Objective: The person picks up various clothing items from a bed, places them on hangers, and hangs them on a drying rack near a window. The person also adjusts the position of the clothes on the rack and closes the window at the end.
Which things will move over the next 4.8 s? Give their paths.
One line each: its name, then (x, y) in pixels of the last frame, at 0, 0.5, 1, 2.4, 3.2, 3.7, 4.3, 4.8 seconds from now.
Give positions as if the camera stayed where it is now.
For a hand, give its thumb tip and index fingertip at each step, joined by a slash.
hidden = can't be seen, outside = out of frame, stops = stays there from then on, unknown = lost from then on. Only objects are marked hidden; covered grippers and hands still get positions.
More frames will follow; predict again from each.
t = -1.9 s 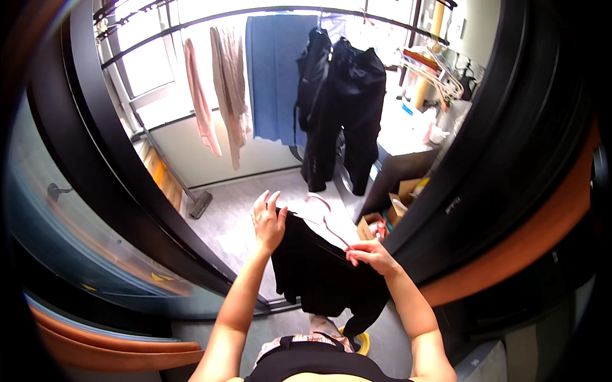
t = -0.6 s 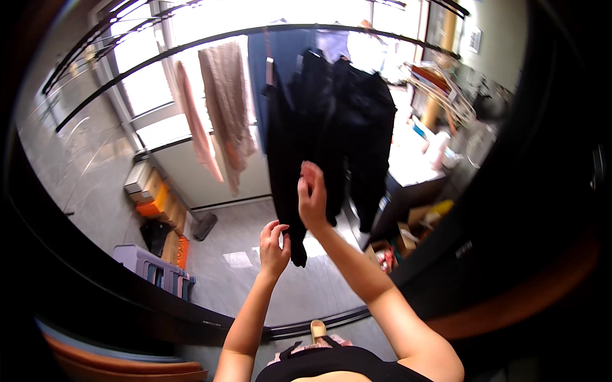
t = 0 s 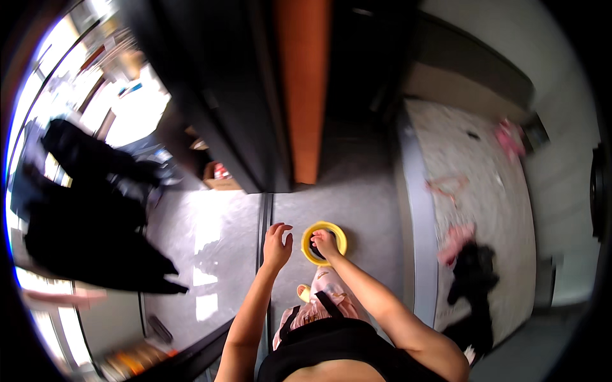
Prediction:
dark grey striped shirt: hidden (481, 257) (481, 257) (426, 189) (401, 220) (391, 204) (399, 204) (383, 190)
left hand: (288, 235)/(287, 227) (398, 246)/(400, 241) (434, 251)/(436, 247) (458, 188)/(459, 188) (431, 171)/(432, 176) (404, 179)/(405, 174) (415, 175)/(415, 175) (407, 169)/(405, 171)
right hand: (313, 237)/(311, 233) (409, 265)/(409, 262) (462, 269)/(463, 265) (478, 207)/(468, 203) (448, 197)/(447, 195) (439, 193)/(438, 192) (439, 197)/(435, 197) (430, 205)/(430, 208)

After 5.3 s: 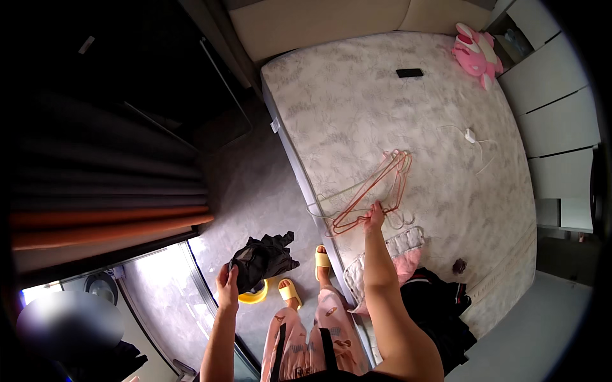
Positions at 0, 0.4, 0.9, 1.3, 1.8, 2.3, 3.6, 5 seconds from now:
dark grey striped shirt: (261, 260) (265, 264) (244, 270) (192, 325) (182, 375) outside outside hidden
light green hanger: (356, 194) (394, 220) (352, 260) (222, 370) (195, 375) (144, 377) outside hidden
left hand: (234, 266)/(238, 264) (242, 264)/(244, 261) (212, 267)/(213, 260) (202, 317)/(196, 307) (170, 364)/(158, 355) (153, 378)/(151, 379) outside outside
right hand: (375, 202)/(375, 202) (372, 215)/(383, 208) (389, 252)/(388, 248) (254, 333)/(256, 325) (202, 344)/(200, 342) (164, 359)/(159, 353) (111, 343)/(110, 346) unknown

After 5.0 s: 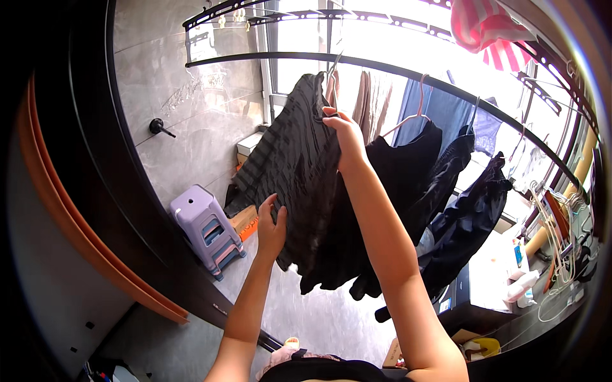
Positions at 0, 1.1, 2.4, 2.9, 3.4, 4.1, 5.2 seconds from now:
left hand: (283, 208)/(274, 197) (360, 337)/(369, 332) unknown
right hand: (326, 124)/(323, 113) (359, 355)/(365, 349) outside unknown

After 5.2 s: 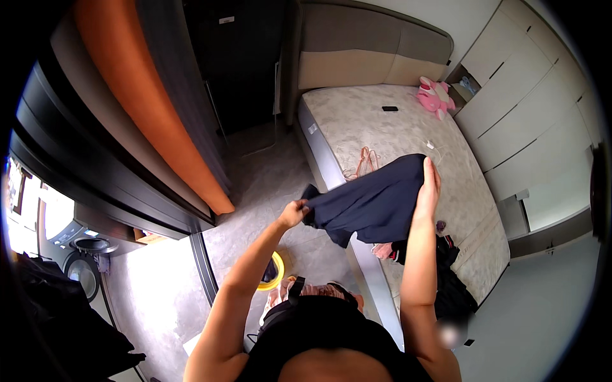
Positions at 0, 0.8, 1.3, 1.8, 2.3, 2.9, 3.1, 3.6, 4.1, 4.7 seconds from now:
dark navy T-shirt: (368, 205) (321, 221) (322, 233) (337, 197) (318, 169) (294, 193) (289, 201) (261, 255) (236, 272) (236, 305)
pink plastic hanger: (370, 179) (370, 179) (370, 179) (370, 179) (369, 174) (348, 179) (323, 204) (280, 230) (224, 221) (198, 313)
left hand: (310, 207)/(311, 206) (291, 209)/(298, 196) (307, 205)/(303, 206) (315, 190)/(310, 198) (306, 176)/(306, 175) (269, 178)/(263, 177) (279, 188)/(272, 186) (270, 237)/(259, 232) (208, 250)/(200, 261) (201, 316)/(202, 328)
right hand: (424, 160)/(413, 161) (360, 191)/(344, 191) (352, 211)/(349, 214) (357, 199)/(358, 196) (364, 202)/(364, 197) (374, 201)/(372, 196) (347, 217)/(344, 212) (293, 224)/(291, 219) (270, 271)/(266, 259) (215, 264)/(212, 251)

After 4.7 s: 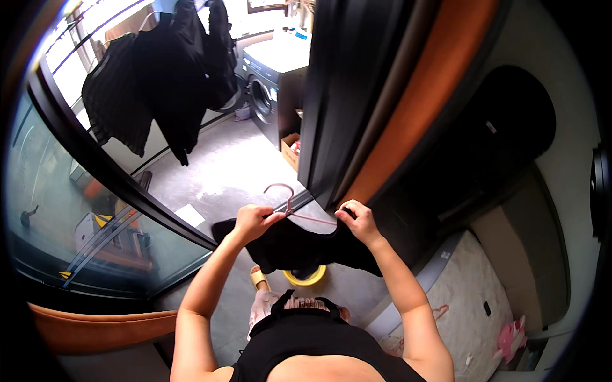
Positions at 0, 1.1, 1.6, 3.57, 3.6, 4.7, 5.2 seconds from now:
dark navy T-shirt: (301, 246) (204, 148) (252, 105) hidden hidden hidden hidden
pink plastic hanger: (292, 212) (225, 124) (260, 83) hidden hidden hidden hidden
black crop top: hidden hidden hidden hidden hidden outside (408, 358)
left hand: (280, 216)/(265, 218) (196, 120)/(190, 131) (237, 96)/(236, 96) (325, 252)/(325, 253) (329, 263)/(328, 264) (370, 330)/(370, 328) (415, 337)/(421, 335)
right hand: (338, 217)/(344, 211) (266, 152)/(259, 153) (284, 111)/(275, 101) (324, 289)/(326, 288) (325, 298)/(327, 297) outside (431, 381)/(433, 380)

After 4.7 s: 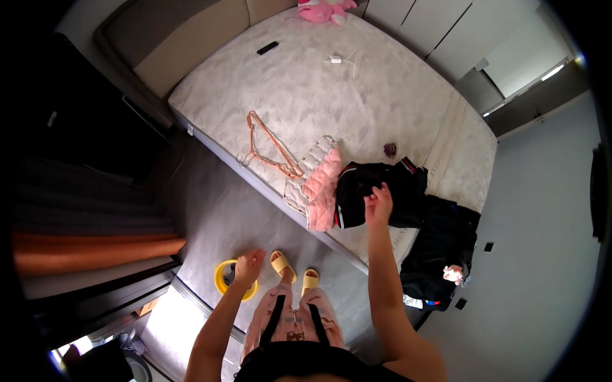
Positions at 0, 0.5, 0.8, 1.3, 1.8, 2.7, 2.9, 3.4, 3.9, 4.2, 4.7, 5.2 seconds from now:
black crop top: (378, 186) (300, 199) (249, 220) (248, 209) (236, 203) (188, 213) (184, 213) (188, 260) (206, 282) (212, 293) (210, 372) outside
orange hanger with metal hook: (270, 145) (270, 145) (270, 145) (270, 145) (270, 145) (234, 157) (229, 210) (220, 230) (205, 256) (191, 295) (198, 378) outside
left hand: (264, 256)/(264, 253) (264, 203)/(261, 192) (209, 228)/(207, 209) (203, 237)/(211, 231) (191, 217)/(194, 212) (166, 222)/(164, 216) (167, 215)/(165, 209) (168, 246)/(167, 238) (181, 283)/(176, 277) (180, 332)/(176, 327) outside outside
right hand: (373, 189)/(378, 181) (324, 199)/(328, 183) (283, 208)/(286, 211) (260, 187)/(255, 178) (276, 168)/(280, 174) (277, 162)/(274, 158) (271, 185)/(269, 180) (250, 220)/(245, 216) (273, 218)/(271, 213) (233, 243)/(236, 254) (174, 302)/(174, 305) (183, 380)/(183, 378)

